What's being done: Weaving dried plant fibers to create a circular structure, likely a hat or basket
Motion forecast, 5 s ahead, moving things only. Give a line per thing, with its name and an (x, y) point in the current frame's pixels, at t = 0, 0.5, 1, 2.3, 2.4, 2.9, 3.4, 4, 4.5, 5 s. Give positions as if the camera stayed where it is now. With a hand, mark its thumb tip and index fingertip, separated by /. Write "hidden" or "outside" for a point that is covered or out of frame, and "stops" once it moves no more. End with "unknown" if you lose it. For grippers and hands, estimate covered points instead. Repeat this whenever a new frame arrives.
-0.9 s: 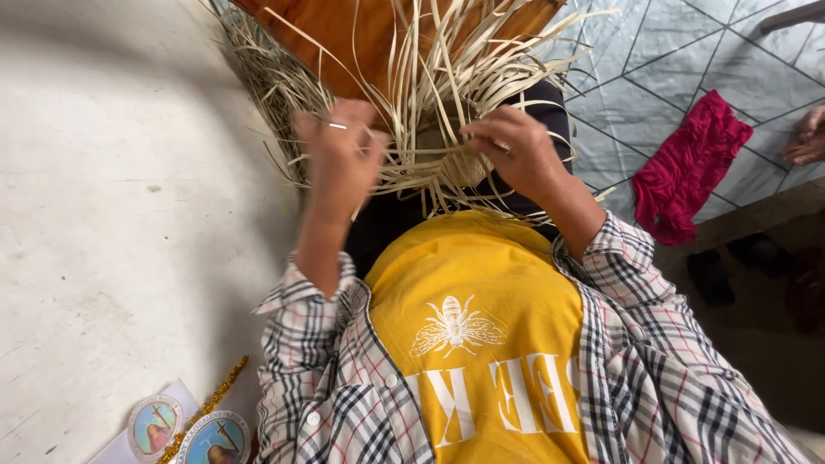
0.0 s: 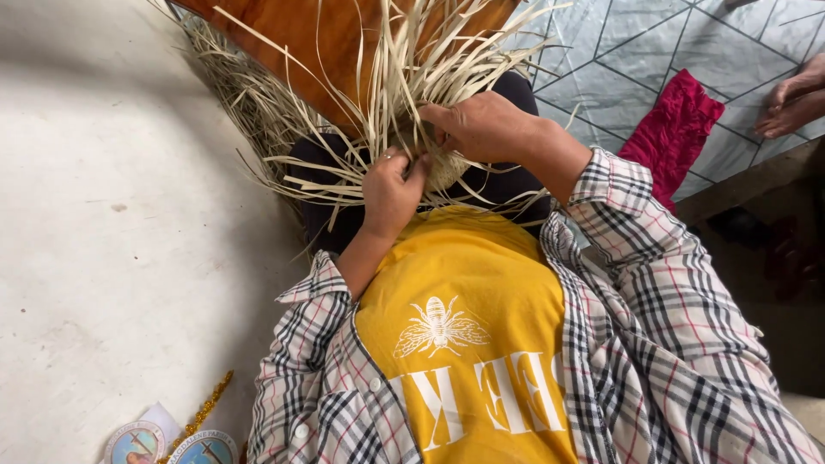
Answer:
left hand: (428, 156)/(412, 185) (412, 173)/(408, 178) (411, 178)/(409, 181) (415, 173)/(419, 174) (416, 175)/(419, 174) (413, 175)/(420, 170) (419, 179)/(422, 171) (423, 171)/(425, 171) (429, 176)/(424, 171) (431, 166)/(430, 169)
right hand: (448, 145)/(434, 128) (443, 156)/(446, 149) (436, 157)/(440, 154) (420, 167)/(422, 163) (410, 164)/(415, 159) (437, 203)/(441, 198) (438, 191)/(445, 188) (442, 195)/(441, 197) (437, 143)/(436, 138) (418, 146)/(429, 141)

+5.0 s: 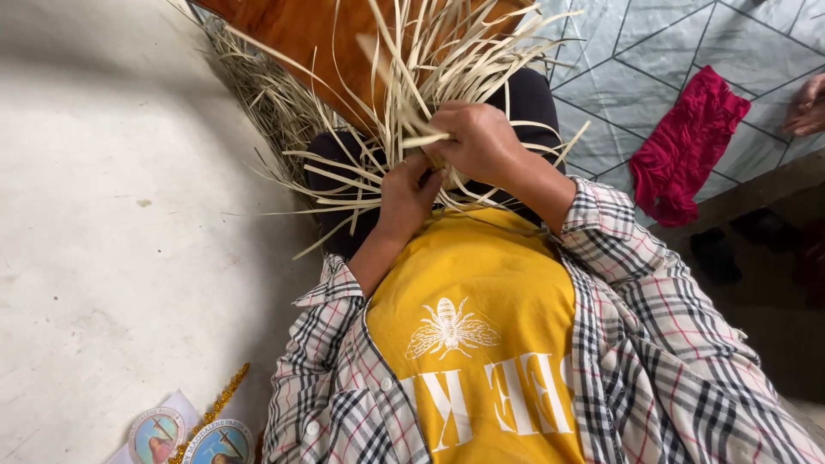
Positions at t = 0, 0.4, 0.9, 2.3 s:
right hand: (426, 147)/(438, 141) (455, 212)/(478, 204) (449, 187)/(463, 180) (469, 184)/(474, 180)

